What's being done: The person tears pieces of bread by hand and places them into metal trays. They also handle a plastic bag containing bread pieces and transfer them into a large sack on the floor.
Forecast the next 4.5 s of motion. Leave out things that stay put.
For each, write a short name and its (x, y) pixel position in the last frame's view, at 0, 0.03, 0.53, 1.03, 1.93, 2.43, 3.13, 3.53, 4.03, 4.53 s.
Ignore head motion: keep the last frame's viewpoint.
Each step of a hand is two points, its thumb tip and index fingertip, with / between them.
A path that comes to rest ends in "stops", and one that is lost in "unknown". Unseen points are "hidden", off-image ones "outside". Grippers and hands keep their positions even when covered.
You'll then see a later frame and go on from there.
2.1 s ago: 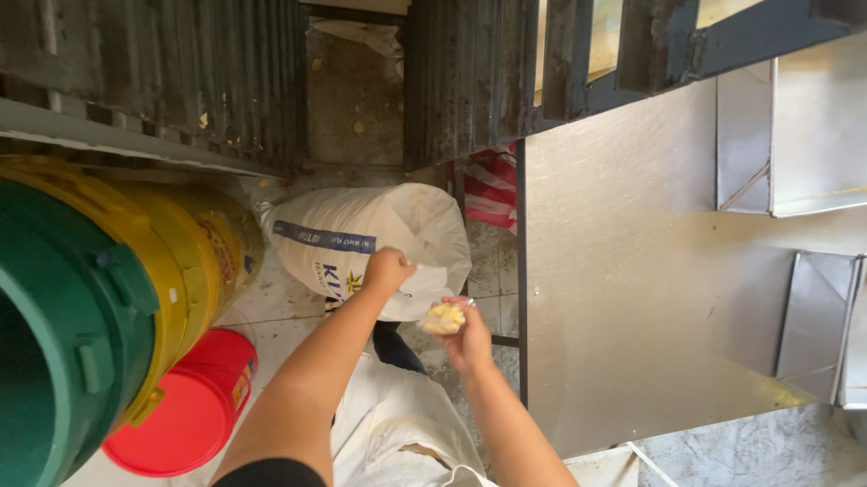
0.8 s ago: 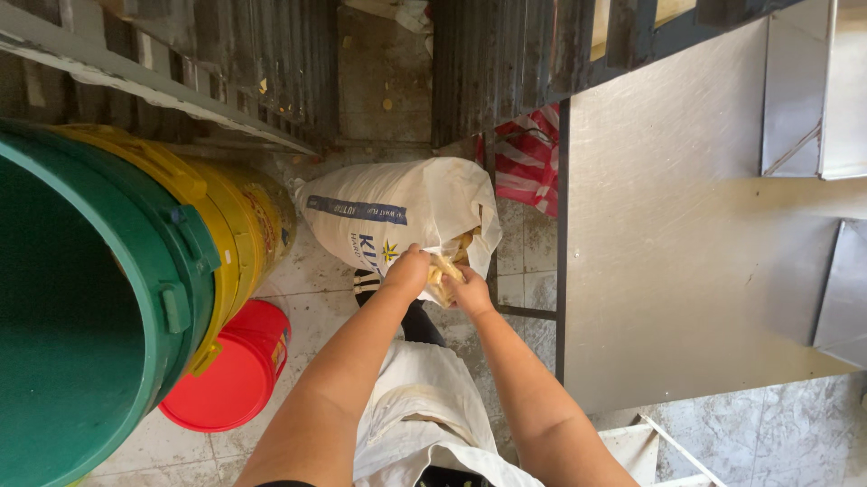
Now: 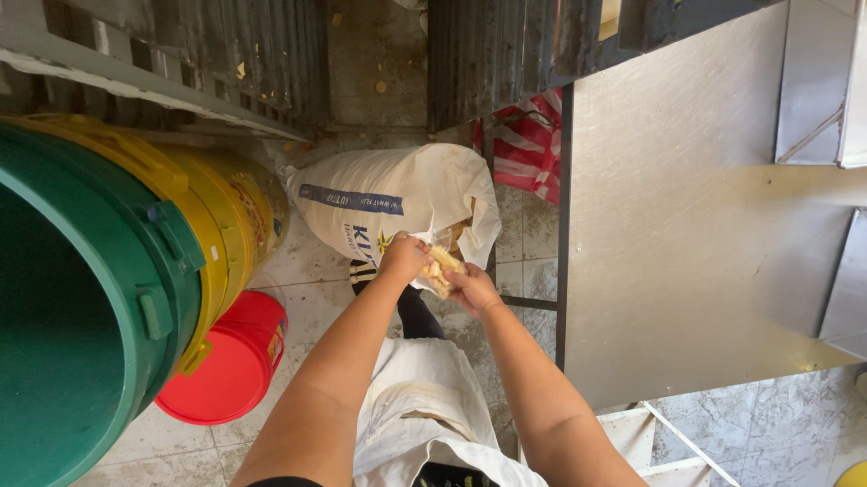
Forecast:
small clear plastic bag of bread pieces: (440, 269) (440, 269) (437, 262) (457, 257) (442, 254) (433, 253) (433, 256) (447, 264) (440, 249) (430, 227)
large white flour sack: (402, 211) (402, 210) (404, 204) (417, 206) (393, 214) (382, 207) (389, 203) (404, 195) (401, 187) (394, 187)
left hand: (434, 260)/(425, 251) (434, 259)/(426, 250) (421, 262)/(422, 262) (438, 255)/(436, 257) (421, 253)/(415, 252) (423, 250)/(416, 243) (427, 249)/(427, 249) (439, 251)/(441, 251) (419, 242)/(418, 239) (391, 246)/(402, 219)
right hand: (449, 268)/(449, 263) (449, 267)/(449, 262) (443, 260)/(448, 257) (463, 251)/(462, 260) (458, 244)/(457, 256) (443, 265)/(457, 262) (434, 256)/(437, 252) (447, 239)/(452, 239) (443, 226)/(444, 233) (437, 236)/(441, 225)

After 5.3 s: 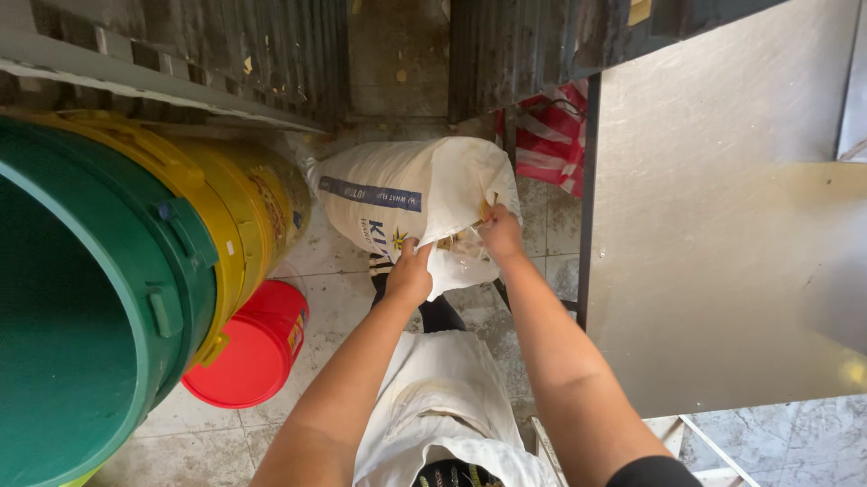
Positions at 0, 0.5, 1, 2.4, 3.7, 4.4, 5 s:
small clear plastic bag of bread pieces: (465, 243) (447, 252) (429, 260) outside (369, 476) (515, 338) (783, 265)
large white flour sack: (419, 206) (420, 209) (384, 209) (101, 405) (101, 405) hidden hidden
left hand: (419, 268)/(430, 240) (412, 276)/(419, 247) (405, 277)/(409, 243) outside/(304, 485) (366, 458)/(364, 445) (514, 328)/(519, 309) (773, 269)/(778, 254)
right hand: (483, 225)/(488, 211) (487, 249)/(491, 240) (444, 252)/(444, 239) outside outside/(383, 458) (514, 347)/(518, 338) (778, 278)/(789, 270)

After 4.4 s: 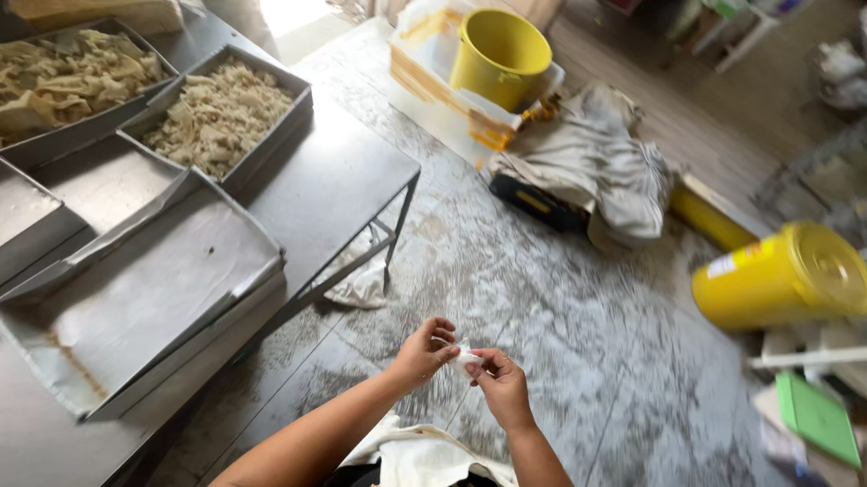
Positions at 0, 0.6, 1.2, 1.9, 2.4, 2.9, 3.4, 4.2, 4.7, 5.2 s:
small clear plastic bag of bread pieces: (466, 357) (634, 110) outside outside hidden hidden hidden hidden hidden hidden
sliced bread loaf in clear wrapper: (95, 16) (95, 16) (95, 16) (95, 16) (95, 16) (95, 16) outside outside outside outside
left hand: (457, 349)/(452, 330) (630, 120)/(627, 106) outside outside outside outside outside outside outside outside
right hand: (470, 366)/(470, 356) (638, 123)/(639, 110) outside outside outside outside outside outside outside outside

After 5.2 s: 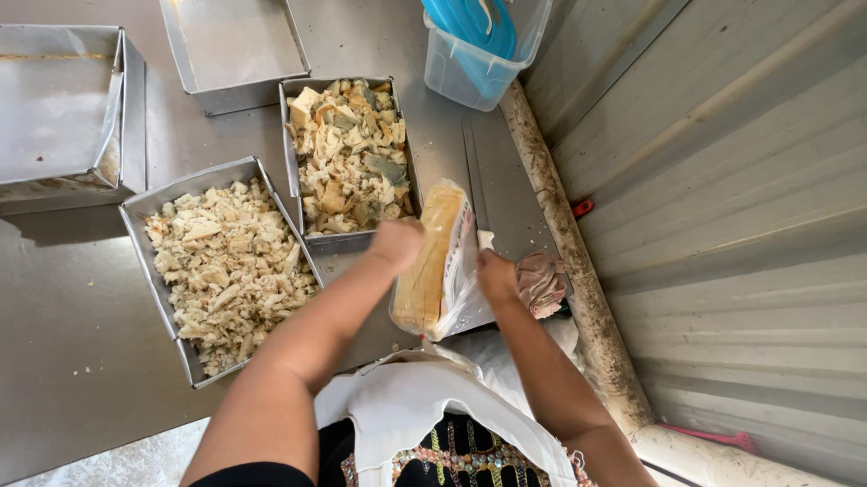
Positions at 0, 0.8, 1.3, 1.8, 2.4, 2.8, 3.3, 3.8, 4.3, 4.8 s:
sliced bread loaf in clear wrapper: (432, 260) (438, 261) (425, 266) (439, 272) (443, 273) (441, 271) (463, 267) (480, 267) (460, 271) (434, 251)
printed bread label sheet: (459, 264) (464, 291) (453, 269) (455, 259) (481, 306) (495, 309) (597, 304) (586, 404) (586, 384) (586, 386)
left hand: (416, 240)/(415, 235) (416, 279)/(425, 252) (409, 280)/(416, 261) (427, 248)/(428, 238) (411, 218)/(410, 219) (398, 213)/(394, 213) (422, 293)/(432, 265) (425, 302)/(438, 271) (420, 328)/(409, 326) (381, 257)/(378, 256)
right hand: (476, 256)/(479, 258) (455, 262)/(483, 244) (452, 261)/(457, 263) (456, 272)/(462, 273) (510, 308)/(509, 305) (523, 313)/(527, 313) (623, 327)/(627, 316) (559, 414)/(557, 419) (579, 404)/(584, 408) (515, 331)/(515, 318)

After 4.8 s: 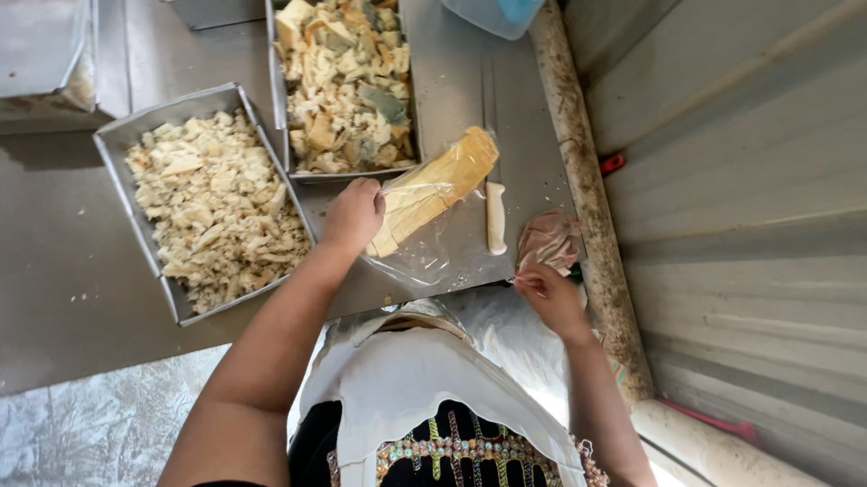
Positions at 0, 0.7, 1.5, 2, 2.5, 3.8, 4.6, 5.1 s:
sliced bread loaf in clear wrapper: (431, 193) (413, 191) (423, 205) (462, 182) stops
stack of white bread slices: hidden hidden (379, 243) (341, 208) (199, 195) (275, 176) (380, 175) (356, 185)
left hand: (378, 196)/(375, 194) (341, 221)/(343, 214) (357, 227)/(373, 214) (327, 224)/(334, 197) (178, 215)/(161, 169) (268, 222)/(266, 171) (362, 179)/(362, 164) (338, 198)/(345, 171)
right hand: (518, 286)/(520, 272) (357, 261)/(373, 196) (372, 272)/(371, 235) (348, 249)/(349, 198) (209, 219)/(200, 151) (298, 208)/(291, 170) (387, 214)/(399, 166) (359, 202)/(355, 162)

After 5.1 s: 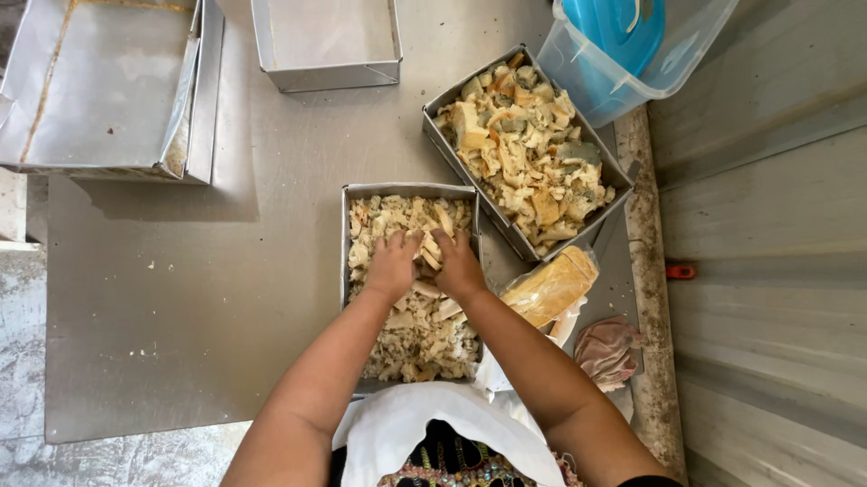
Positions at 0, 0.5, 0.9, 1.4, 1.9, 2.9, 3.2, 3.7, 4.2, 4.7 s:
stack of white bread slices: (428, 249) (437, 231) (433, 227) (434, 222) (437, 217) (435, 210) hidden hidden hidden hidden
left hand: (407, 260)/(417, 230) (423, 220)/(404, 221) (420, 272)/(424, 221) (417, 244)/(413, 233) (425, 253)/(414, 225) (421, 208)/(409, 194) (410, 272)/(418, 232) (411, 229)/(408, 225) (405, 232)/(411, 220) (417, 227)/(400, 198)
right hand: (429, 269)/(430, 225) (422, 243)/(446, 236) (425, 274)/(433, 230) (449, 232)/(465, 217) (456, 212)/(478, 193) (427, 227)/(453, 201) (460, 304)/(437, 271) (449, 274)/(438, 254) (444, 254)/(452, 230) (459, 223)/(468, 207)

